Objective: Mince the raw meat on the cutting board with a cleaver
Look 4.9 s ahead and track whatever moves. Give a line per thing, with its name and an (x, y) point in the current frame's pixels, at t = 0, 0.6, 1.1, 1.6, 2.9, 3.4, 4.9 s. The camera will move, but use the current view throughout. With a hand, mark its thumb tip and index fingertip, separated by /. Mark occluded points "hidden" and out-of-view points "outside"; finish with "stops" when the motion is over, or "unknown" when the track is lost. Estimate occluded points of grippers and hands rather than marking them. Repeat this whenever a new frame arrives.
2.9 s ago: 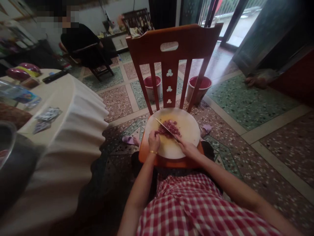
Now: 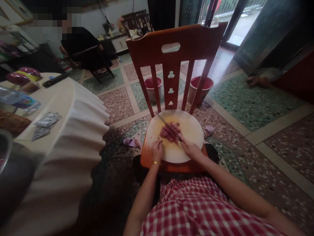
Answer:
steel cleaver with dark handle: (169, 127) (171, 124) (172, 135) (172, 125) (167, 136) (166, 133) (177, 133)
left hand: (160, 143)/(163, 141) (164, 148)/(166, 146) (162, 150)/(163, 147) (164, 141)/(166, 138) (164, 151)/(167, 150) (164, 151)/(167, 150) (162, 147)/(163, 145)
right hand: (183, 143)/(180, 133) (184, 143)/(181, 133) (184, 146)/(180, 137) (185, 144)/(183, 134) (181, 151)/(177, 142) (182, 151)/(178, 141) (190, 147)/(186, 138)

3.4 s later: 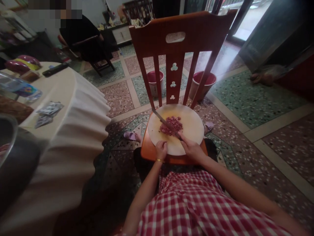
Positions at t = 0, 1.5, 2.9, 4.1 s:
steel cleaver with dark handle: (168, 125) (179, 126) (184, 120) (185, 117)
right hand: (183, 143)/(180, 134) (191, 139)/(188, 131) (194, 133)/(192, 126) (196, 132)/(194, 125)

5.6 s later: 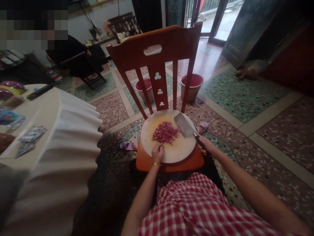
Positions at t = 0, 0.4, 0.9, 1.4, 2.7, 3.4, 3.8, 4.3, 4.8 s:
steel cleaver with dark handle: (187, 127) (170, 125) (170, 132) (162, 126) (162, 131) (163, 130) (164, 125) (166, 135) (160, 131)
right hand: (198, 138)/(195, 134) (184, 132)/(180, 128) (186, 145)/(181, 136) (176, 144)/(173, 135) (176, 147)/(172, 138) (177, 146)/(173, 137) (178, 144)/(175, 135) (177, 145)/(174, 138) (176, 148)/(172, 139)

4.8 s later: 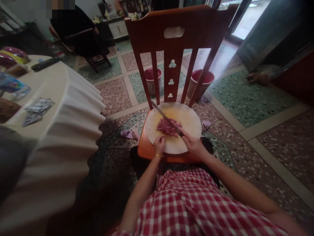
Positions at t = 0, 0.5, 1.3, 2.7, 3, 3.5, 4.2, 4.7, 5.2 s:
steel cleaver with dark handle: (168, 121) (168, 128) (170, 126) (174, 111) (169, 126) (169, 116) (173, 116) (175, 126) (194, 132)
right hand: (183, 140)/(180, 131) (181, 140)/(177, 133) (182, 140)/(179, 133) (187, 134)/(186, 123) (180, 136)/(177, 129) (184, 136)/(181, 126) (186, 135)/(183, 126) (187, 138)/(183, 131) (204, 149)/(201, 144)

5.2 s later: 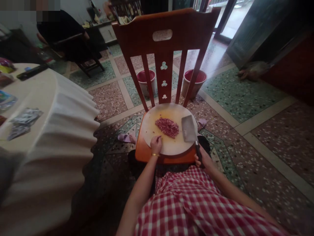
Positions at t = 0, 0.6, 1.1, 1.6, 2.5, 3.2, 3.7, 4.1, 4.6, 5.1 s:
steel cleaver with dark handle: (190, 132) (166, 123) (170, 123) (168, 115) (168, 125) (182, 121) (175, 119) (169, 118) (165, 123) (167, 124)
left hand: (159, 138)/(161, 136) (159, 138)/(161, 137) (159, 139)/(161, 137) (159, 139)/(161, 137) (159, 139)/(161, 137) (176, 140)/(177, 138) (162, 123)/(163, 123) (156, 135)/(158, 134) stops
right hand: (200, 148)/(197, 143) (178, 134)/(175, 129) (182, 134)/(178, 129) (183, 135)/(180, 128) (182, 138)/(178, 132) (196, 137)/(192, 131) unknown

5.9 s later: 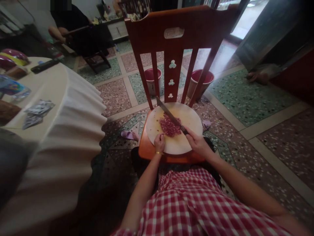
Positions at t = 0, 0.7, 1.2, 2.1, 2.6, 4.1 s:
steel cleaver with dark handle: (173, 119) (176, 122) (185, 121) (176, 116) (170, 119) (169, 129)
left hand: (162, 136)/(164, 134) (157, 122)/(158, 121) (166, 115)/(166, 114) (164, 136)/(165, 136) stops
right hand: (186, 138)/(183, 129) (190, 137)/(187, 131) (196, 136)/(193, 132) (193, 134)/(189, 125) (184, 137)/(181, 128) (182, 140)/(179, 133)

